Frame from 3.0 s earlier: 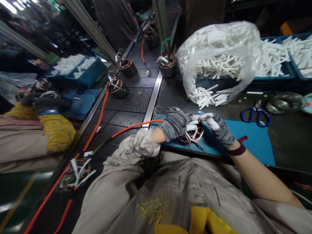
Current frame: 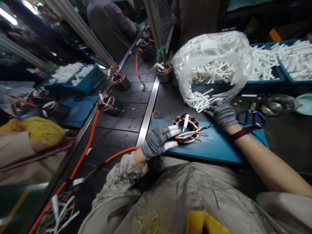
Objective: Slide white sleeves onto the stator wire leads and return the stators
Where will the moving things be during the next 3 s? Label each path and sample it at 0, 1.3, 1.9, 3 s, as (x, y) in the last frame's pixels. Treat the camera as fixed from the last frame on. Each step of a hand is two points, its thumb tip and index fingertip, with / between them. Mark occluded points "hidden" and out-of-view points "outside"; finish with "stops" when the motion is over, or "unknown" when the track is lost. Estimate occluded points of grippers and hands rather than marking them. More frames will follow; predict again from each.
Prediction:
white insulating sleeve: hidden hidden (230, 112) (200, 138)
left hand: (178, 143)/(182, 131) (190, 141)/(196, 132) (192, 146)/(196, 137) (190, 142)/(192, 138)
right hand: (206, 111)/(206, 109) (210, 113)/(204, 114) (224, 118)/(225, 112) (198, 135)/(197, 151)

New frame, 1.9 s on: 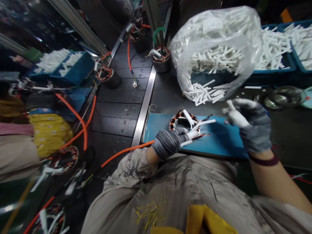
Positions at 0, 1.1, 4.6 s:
copper-wound stator with orange cable: (184, 127) (187, 126) (74, 148)
copper-wound stator with orange cable: (108, 77) (108, 77) (195, 132)
white insulating sleeve: (232, 106) (198, 133) hidden
left hand: (190, 141)/(195, 133) (188, 138)/(190, 133) (154, 129)/(153, 121)
right hand: (225, 112)/(226, 106) (197, 131)/(195, 147) (194, 140)/(192, 133)

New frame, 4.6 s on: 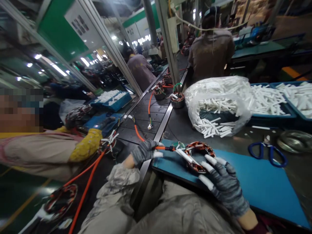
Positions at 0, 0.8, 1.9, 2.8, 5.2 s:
copper-wound stator with orange cable: (199, 157) (208, 162) (198, 157) (218, 155) (199, 147)
left hand: (166, 153)/(166, 146) (201, 148)/(208, 141) (205, 162)/(204, 164) (204, 166)/(203, 167) (195, 169)/(200, 159)
right hand: (203, 172)/(201, 164) (227, 176)/(221, 167) (203, 163)/(207, 164) (210, 161)/(203, 161) (226, 159)/(226, 155)

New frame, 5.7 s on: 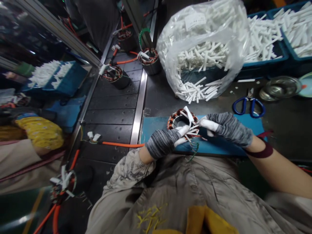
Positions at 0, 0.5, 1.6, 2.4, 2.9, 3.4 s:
white insulating sleeve: hidden hidden (222, 133) (202, 136) (209, 138) (197, 137)
right hand: (200, 122)/(205, 133) (200, 118)/(195, 122) (217, 134)/(215, 131) (197, 136)/(209, 147) (204, 141)/(201, 135) (195, 131)/(193, 146)

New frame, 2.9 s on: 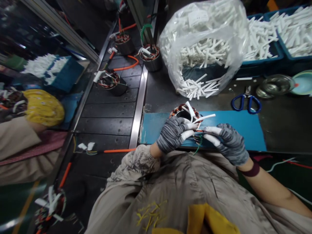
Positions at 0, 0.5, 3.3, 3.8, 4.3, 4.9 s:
copper-wound stator with orange cable: (185, 120) (185, 120) (59, 168) stops
copper-wound stator with orange cable and green wire: (112, 83) (112, 83) (125, 114) (165, 128) (166, 139) (187, 136)
white insulating sleeve: (210, 132) (198, 131) hidden hidden hidden hidden
left hand: (194, 130)/(198, 126) (193, 129)/(197, 126) (153, 112)/(145, 111) (162, 92)/(157, 102) (168, 99)/(170, 97) (162, 120)/(165, 111)
right hand: (205, 134)/(202, 129) (197, 124)/(194, 140) (215, 131)/(212, 126) (165, 136)/(156, 127) (177, 132)/(173, 132) (203, 126)/(194, 115)

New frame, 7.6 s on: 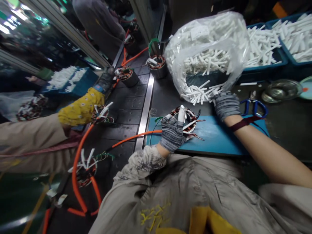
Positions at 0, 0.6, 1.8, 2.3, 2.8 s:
white insulating sleeve: hidden (213, 121) (203, 119) stops
white insulating sleeve: hidden hidden (214, 98) (212, 133) (195, 131)
left hand: (193, 135)/(182, 114) (174, 132)/(182, 125) (184, 133)/(189, 127) stops
right hand: (212, 100)/(211, 99) (211, 122)/(210, 119) (212, 104)/(214, 103) (207, 133)/(208, 132) (192, 128)/(189, 137)

